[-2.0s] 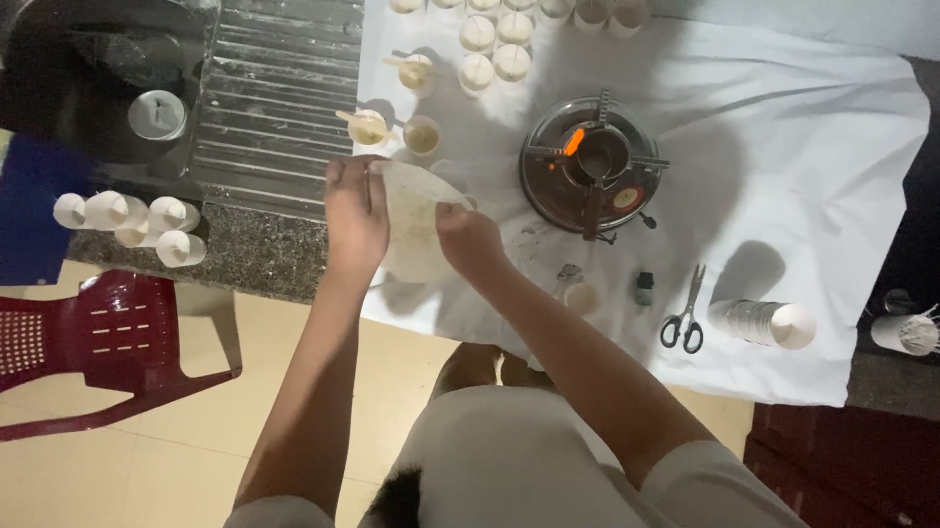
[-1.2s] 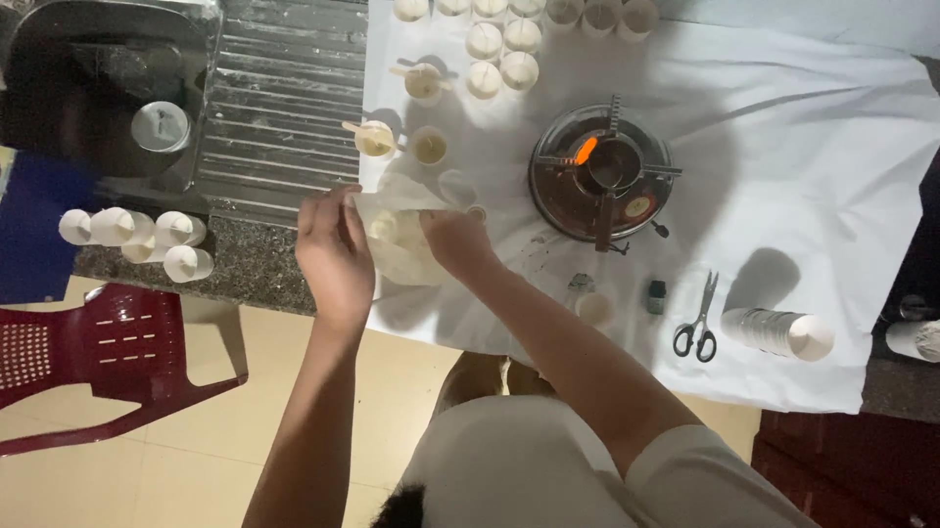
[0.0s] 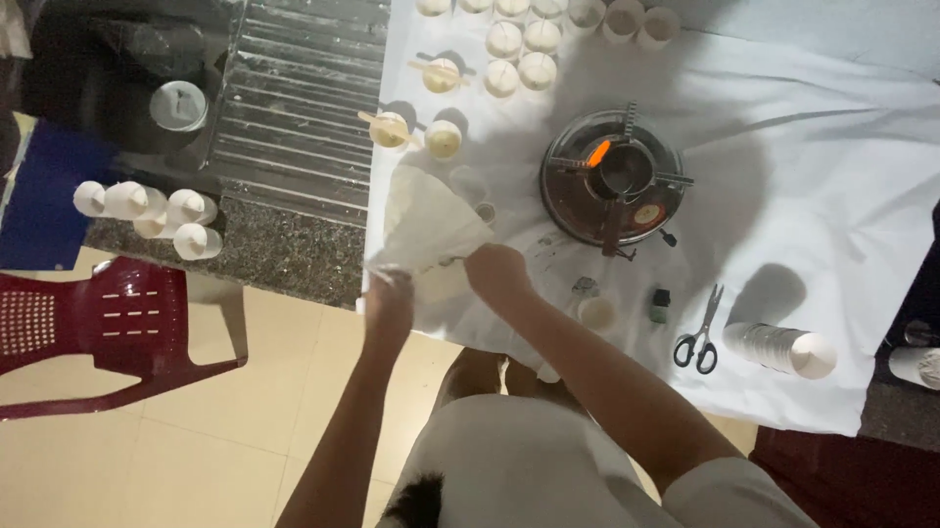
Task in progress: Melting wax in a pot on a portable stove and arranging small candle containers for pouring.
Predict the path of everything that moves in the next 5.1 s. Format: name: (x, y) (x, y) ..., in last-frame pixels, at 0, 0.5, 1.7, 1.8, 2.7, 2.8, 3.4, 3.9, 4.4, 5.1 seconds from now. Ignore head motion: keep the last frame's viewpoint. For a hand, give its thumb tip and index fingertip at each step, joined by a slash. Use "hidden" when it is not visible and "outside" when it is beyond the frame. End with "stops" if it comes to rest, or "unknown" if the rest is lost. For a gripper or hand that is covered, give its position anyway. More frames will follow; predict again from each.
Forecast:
translucent plastic bag of wax: (429, 235) (437, 237) (436, 234) (439, 237) (444, 243) (443, 241) (450, 243) stops
metal spoon: (454, 260) hidden hidden hidden hidden (454, 271) (487, 291) (639, 255) (639, 191) (604, 267)
left hand: (389, 289)/(399, 283) (412, 293)/(413, 224) (418, 294)/(429, 237) (400, 292)/(421, 226) (417, 298)/(384, 253) (421, 286)/(389, 254) (446, 278)/(429, 258) (450, 278)/(429, 260) (438, 287)/(421, 270) (429, 289)/(415, 269)
right hand: (485, 270)/(487, 281) (484, 272)/(488, 281) (486, 280)/(487, 293) (486, 278)/(489, 286) (471, 277)/(483, 284) (476, 272)/(472, 277) (514, 296)/(507, 301) (668, 266)/(654, 293) (650, 216)/(659, 187) (635, 280)/(628, 288)

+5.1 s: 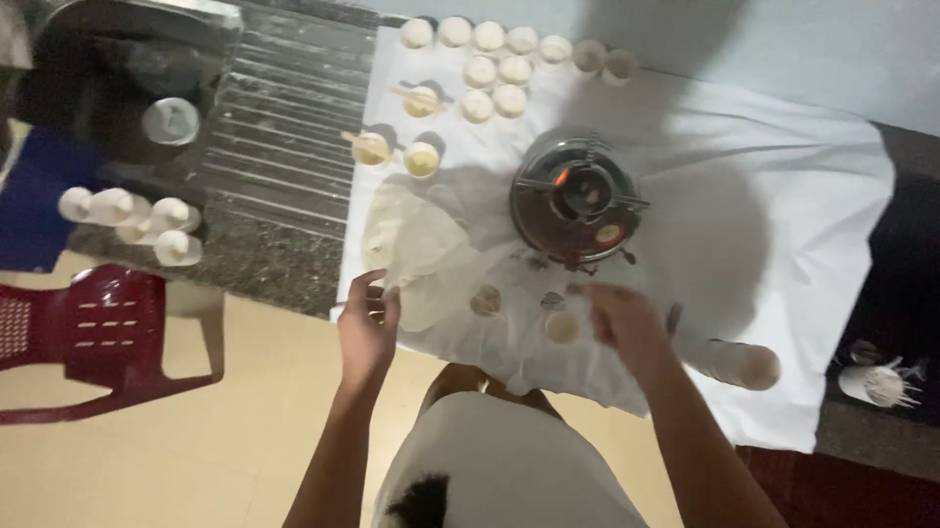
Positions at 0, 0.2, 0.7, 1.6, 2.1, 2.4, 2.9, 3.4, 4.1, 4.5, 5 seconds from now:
metal spoon: (558, 276) (477, 305) hidden hidden hidden hidden hidden hidden hidden hidden (459, 320)
left hand: (394, 292)/(382, 274) (385, 307)/(369, 281) (386, 317)/(371, 294) (390, 290)/(370, 241) (412, 262)/(394, 236) (408, 270)/(381, 236) (384, 294)/(349, 251) (374, 317)/(348, 272) (375, 323)/(354, 273) (383, 313)/(363, 271) (403, 302)/(364, 260)
right hand: (586, 288)/(581, 296) (503, 320)/(498, 313) (445, 313)/(442, 321) (450, 305)/(446, 300) (419, 306)/(423, 312) (422, 309)/(427, 308) (448, 321)/(459, 332) (431, 322)/(450, 313) (393, 295)/(397, 277) (453, 316)/(464, 308) (493, 336)/(479, 347)

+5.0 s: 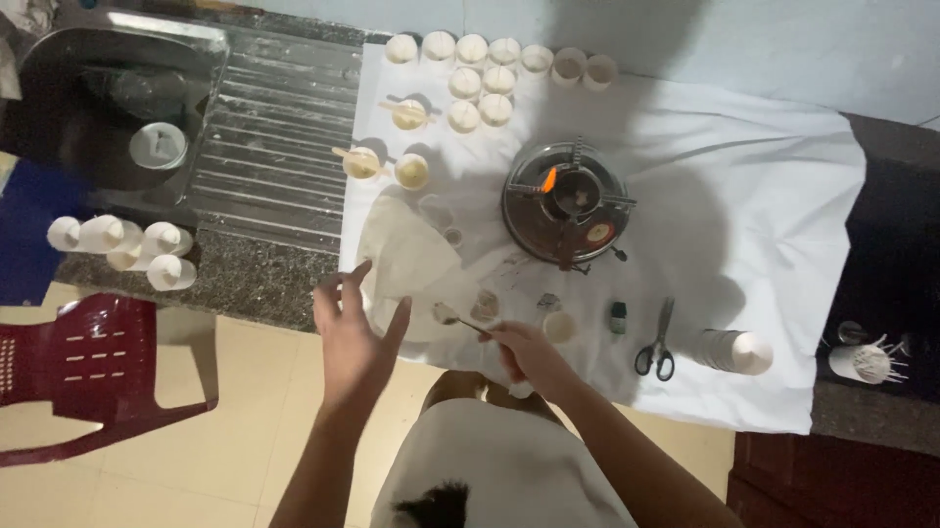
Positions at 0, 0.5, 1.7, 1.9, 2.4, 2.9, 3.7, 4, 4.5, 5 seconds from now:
metal spoon: (461, 320) (577, 292) (577, 236) (572, 225) (560, 213) (561, 213) (581, 230) (591, 243) (620, 249) (619, 225)
black-handled scissors: (658, 346) (658, 346) (658, 335) (645, 313) (610, 248) (620, 248) (663, 341) (662, 339) (682, 359) (682, 359)
left hand: (407, 304)/(366, 265) (575, 312)/(594, 316) (562, 264)/(581, 268) (560, 249)/(576, 252) (548, 228)/(559, 237) (545, 224)/(554, 235) (565, 259)/(583, 267) (578, 274)/(597, 283) (619, 288)/(635, 291) (591, 285)/(594, 283)
right hand: (496, 333)/(483, 345) (581, 328)/(563, 337) (655, 355)/(651, 356) (644, 326)/(637, 323) (610, 268)/(607, 283) (610, 246)/(612, 265) (654, 361)/(663, 376) (657, 370)/(661, 372) (635, 326)/(607, 328) (633, 249)/(624, 266)

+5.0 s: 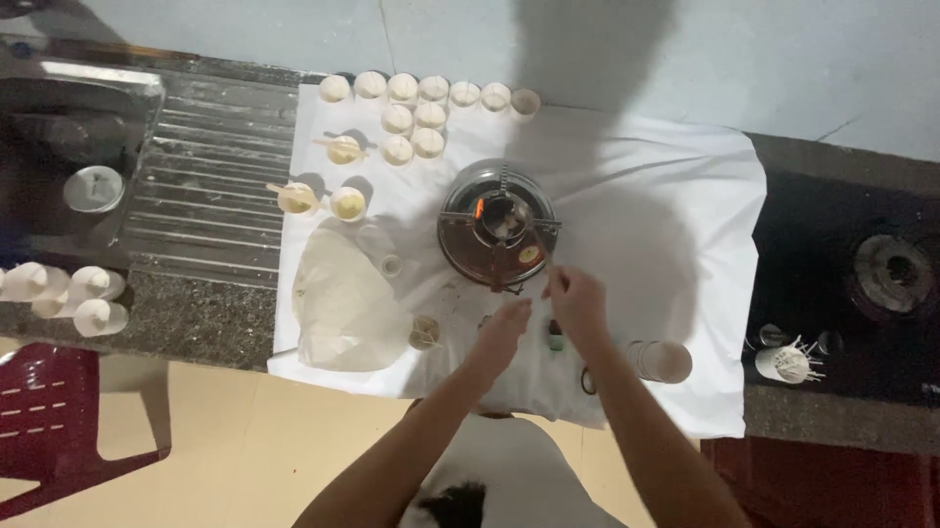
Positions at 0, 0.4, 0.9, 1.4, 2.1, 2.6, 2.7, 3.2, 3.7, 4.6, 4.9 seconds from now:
metal spoon: (540, 246) (520, 237) (519, 237) (518, 234) (509, 234) (512, 237) (513, 239) (521, 232) (515, 228) (525, 229) (531, 233)
left hand: (522, 305)/(528, 303) (371, 446)/(381, 435) (327, 491)/(338, 476) (385, 425)/(393, 419) (381, 411)/(390, 412) (387, 409)/(399, 406) (389, 410)/(402, 408) (397, 418)/(408, 417) (399, 420)/(409, 421) (511, 325)/(517, 328) (522, 292)/(522, 300)
right hand: (554, 269)/(549, 284) (548, 254)/(545, 254) (546, 254)/(542, 251) (540, 241)/(542, 252) (522, 234)/(528, 249) (521, 248)/(527, 257) (523, 252)/(526, 257) (542, 242)/(544, 248) (533, 230)/(538, 239) (547, 241)/(548, 240) (561, 253)/(561, 248)

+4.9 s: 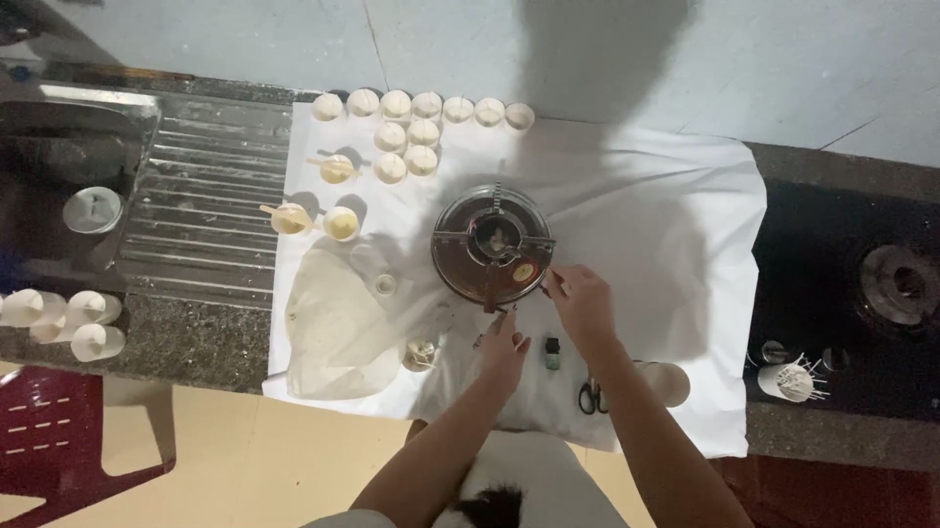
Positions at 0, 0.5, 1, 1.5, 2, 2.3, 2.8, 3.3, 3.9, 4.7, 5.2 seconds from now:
metal spoon: (521, 255) (516, 249) (510, 249) stops
left hand: (514, 313)/(516, 320) (507, 315)/(507, 320) (478, 325)/(489, 325) (485, 333)/(492, 332) stops
right hand: (551, 275)/(552, 270) (536, 265)/(537, 261) (528, 261)/(531, 265) (524, 264)/(526, 269) (521, 260)/(522, 265) (522, 258)/(524, 267) (528, 263)/(529, 264) (524, 262)/(525, 266) (515, 263)/(517, 267) (521, 263)/(525, 265) (522, 266)/(524, 268)

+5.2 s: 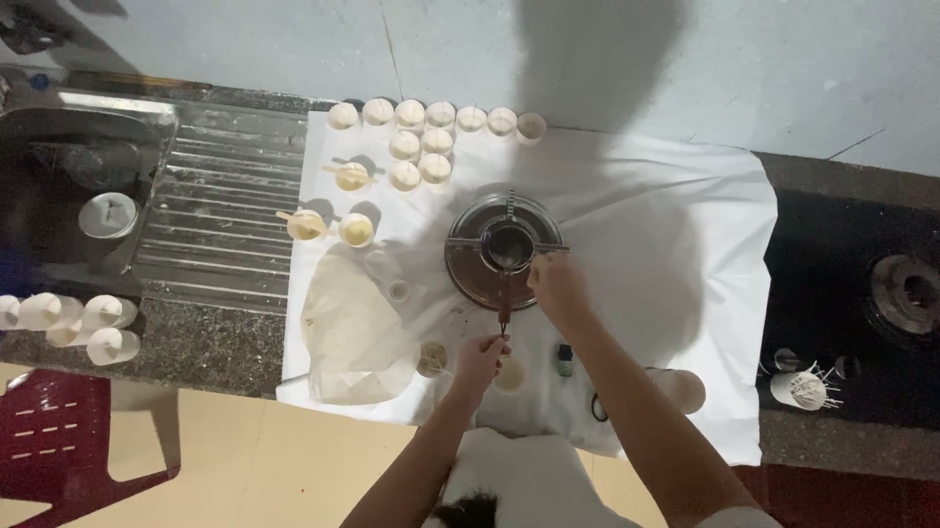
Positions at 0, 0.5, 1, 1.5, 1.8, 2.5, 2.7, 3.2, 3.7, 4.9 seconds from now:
right hand: (536, 273)/(538, 275) (556, 256)/(556, 271) (543, 249)/(546, 260) (532, 265)/(535, 271) (559, 252)/(562, 259) (535, 259)/(537, 268) (534, 262)/(535, 267) (538, 264)/(540, 272) (537, 263)/(536, 266) (559, 261)/(559, 271)

